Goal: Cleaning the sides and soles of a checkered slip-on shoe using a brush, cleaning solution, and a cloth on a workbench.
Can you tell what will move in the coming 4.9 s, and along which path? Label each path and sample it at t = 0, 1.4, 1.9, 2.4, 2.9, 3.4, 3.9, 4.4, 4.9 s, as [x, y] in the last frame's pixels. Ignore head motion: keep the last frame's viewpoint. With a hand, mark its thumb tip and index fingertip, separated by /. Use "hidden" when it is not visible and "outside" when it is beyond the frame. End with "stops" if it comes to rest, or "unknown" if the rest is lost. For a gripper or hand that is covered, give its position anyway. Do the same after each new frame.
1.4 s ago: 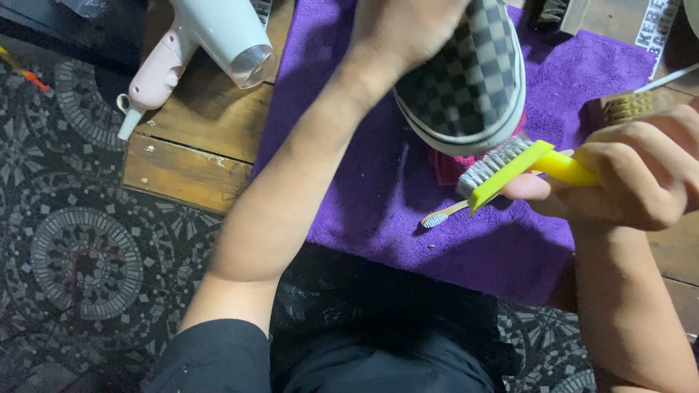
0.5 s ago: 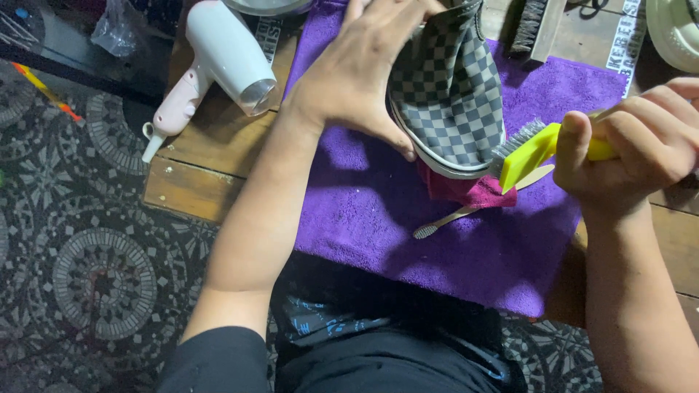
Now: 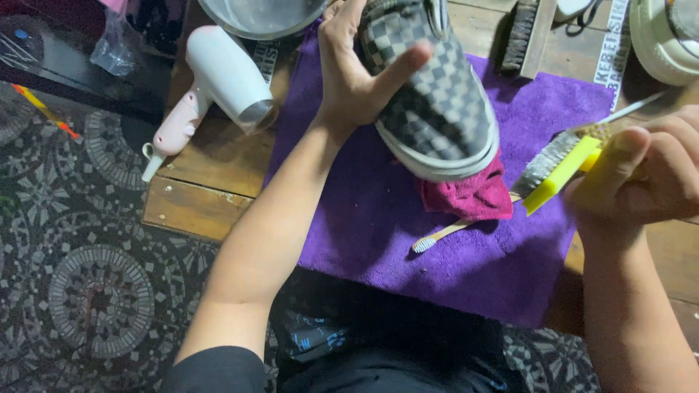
checkered slip-on shoe: [424, 76] [423, 49] [414, 53] [409, 51] [414, 51] [415, 53] [408, 50] [409, 55] [409, 63]
yellow scrub brush: [570, 166] [542, 133] [504, 117] [485, 110] [490, 114] [472, 137] [460, 148] [439, 169] [421, 189]
left hand: [428, 51]/[392, 22] [393, 42]/[354, 56] [388, 45]/[353, 52] [381, 52]/[346, 51] [391, 48]/[363, 53] [387, 49]/[368, 59] [376, 50]/[352, 59] [380, 50]/[362, 62] [384, 55]/[370, 64]
right hand: [632, 129]/[616, 168] [588, 99]/[610, 111] [535, 59]/[565, 124] [521, 41]/[545, 110] [533, 55]/[572, 141] [506, 94]/[532, 151] [508, 93]/[527, 158] [480, 116]/[498, 153] [470, 120]/[494, 168]

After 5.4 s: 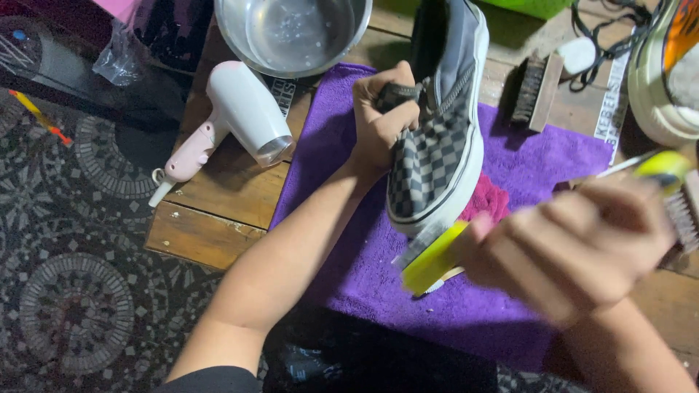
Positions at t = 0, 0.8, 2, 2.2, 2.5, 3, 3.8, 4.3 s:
checkered slip-on shoe: [440, 120] [442, 120] [517, 179] [562, 301] [493, 338] [464, 345] [430, 178] [437, 172]
yellow scrub brush: [448, 251] [528, 171] [674, 254] [696, 267] [670, 296] [542, 198] [563, 132] [550, 119]
left hand: [415, 114]/[400, 122] [412, 116]/[387, 114] [484, 85]/[432, 120] [569, 259]/[443, 191] [437, 307]/[381, 267] [421, 310]/[412, 247] [473, 232]/[416, 186] [456, 213]/[463, 86]
right hand: [514, 204]/[547, 242] [585, 114]/[618, 183] unknown

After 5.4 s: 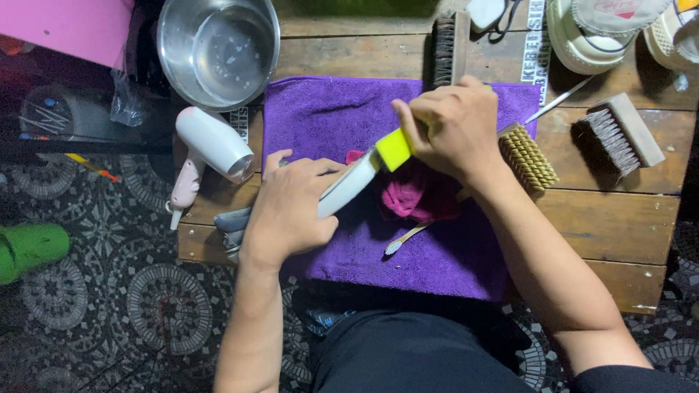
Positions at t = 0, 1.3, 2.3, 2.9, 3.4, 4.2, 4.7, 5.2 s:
checkered slip-on shoe: [322, 199] [333, 217] [332, 205] [327, 198] [322, 203] [332, 209] [338, 206] [339, 197]
yellow scrub brush: [395, 147] [404, 160] [392, 125] [391, 131] [379, 131] [394, 160] [399, 142] [404, 126]
left hand: [327, 224]/[353, 182] [327, 250]/[362, 200] [325, 242]/[351, 191] [322, 237]/[349, 184] [313, 238]/[338, 199] [338, 231]/[356, 194] [340, 227]/[351, 200] [339, 221]/[365, 174]
right hand: [397, 106]/[425, 136] [397, 101]/[438, 149] [377, 86]/[409, 134] [387, 83]/[415, 133] [372, 77]/[402, 132] [376, 93]/[438, 130] [377, 83]/[443, 122] [382, 75]/[438, 112]

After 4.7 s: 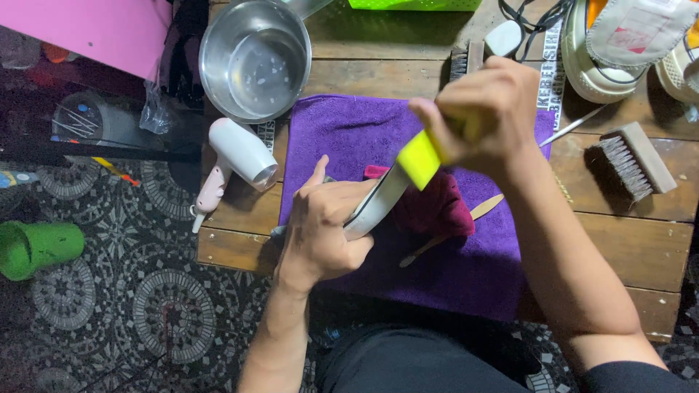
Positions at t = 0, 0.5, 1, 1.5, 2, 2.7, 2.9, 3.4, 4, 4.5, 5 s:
checkered slip-on shoe: [360, 213] [362, 205] [363, 207] [357, 212] [344, 212] [354, 212] [361, 211] [365, 215] [358, 214] [360, 219] [362, 213]
yellow scrub brush: [423, 156] [426, 143] [425, 140] [417, 135] [404, 131] [419, 151] [422, 134] [413, 145] [413, 169] [415, 175] [421, 167]
left hand: [362, 234]/[374, 209] [360, 228]/[387, 185] [358, 232]/[385, 178] [353, 239]/[382, 188] [338, 246]/[365, 195] [353, 247]/[377, 206] [353, 248]/[380, 198] [362, 236]/[379, 205] [358, 238]/[370, 213] [357, 234]/[378, 197] [363, 230]/[392, 181]
right hand: [406, 101]/[465, 140] [408, 95]/[459, 131] [408, 91]/[462, 127] [402, 94]/[457, 129] [392, 98]/[430, 142] [397, 102]/[454, 138] [400, 97]/[456, 135] [401, 102]/[444, 136] [397, 105]/[448, 147] [399, 106]/[457, 137] [400, 106]/[441, 135]

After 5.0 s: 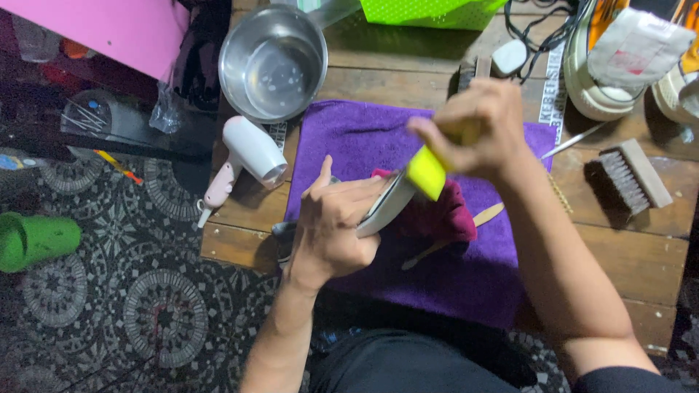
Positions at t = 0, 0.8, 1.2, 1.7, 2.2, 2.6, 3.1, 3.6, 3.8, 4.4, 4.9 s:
checkered slip-on shoe: [371, 211] [373, 205] [370, 213] [368, 225] [377, 223] [376, 213] [374, 208] [370, 206] [370, 205] [367, 196] [371, 173]
yellow scrub brush: [428, 170] [431, 143] [427, 172] [458, 160] [455, 168] [447, 139] [452, 147] [445, 146] [439, 161] [478, 117] [502, 167]
left hand: [371, 227]/[401, 181] [374, 224]/[402, 179] [375, 224]/[402, 186] [376, 257]/[398, 210] [375, 253]/[402, 209] [381, 234]/[408, 182] [392, 215]/[416, 175] [386, 216]/[415, 174] [385, 212]/[408, 179] [370, 218]/[405, 163] [395, 180]/[427, 134]
right hand: [411, 112]/[448, 141] [416, 101]/[453, 133] [413, 106]/[462, 140] [420, 115]/[467, 150] [414, 116]/[462, 146] [426, 96]/[478, 130] [438, 96]/[483, 133] [429, 103]/[483, 133] [425, 102]/[479, 133] [469, 71]/[518, 111] [486, 135]/[500, 135]

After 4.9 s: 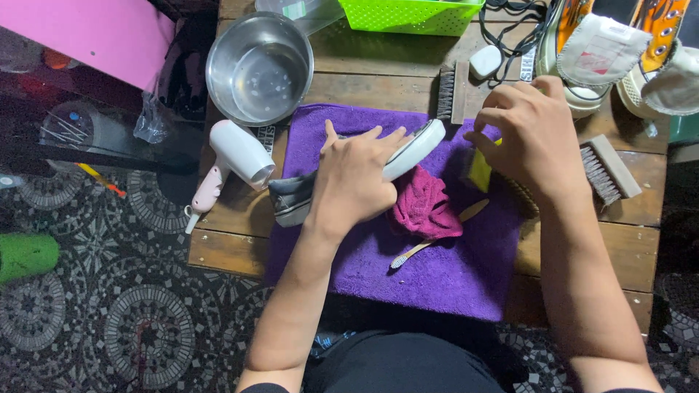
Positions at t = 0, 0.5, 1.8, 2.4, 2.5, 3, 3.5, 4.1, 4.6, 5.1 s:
checkered slip-on shoe: [358, 172] [359, 164] [346, 172] [353, 194] [355, 193] [360, 183] [369, 164] [384, 172] [378, 178] [373, 184]
yellow scrub brush: [483, 164] [492, 131] stops
magenta cloth: [424, 205] [417, 209] [399, 157] [436, 167] [437, 170] [434, 175] [446, 162] [440, 152] [425, 148] [416, 149]
left hand: [382, 178]/[411, 134] [381, 171]/[411, 123] [420, 211]/[423, 110] [438, 221]/[421, 155] [435, 216]/[426, 162] [395, 190]/[359, 197] [406, 213]/[366, 221] [413, 216]/[383, 240] [411, 214]/[402, 224] [410, 214]/[384, 239]
right hand: [467, 135]/[480, 135] [435, 209]/[434, 206] [387, 177]/[387, 157] [452, 137]/[448, 123] [452, 136]/[448, 122] [450, 134]/[444, 123] [482, 124]/[485, 113] [488, 128]/[482, 117] [462, 131]/[452, 128] [441, 138]/[434, 134]

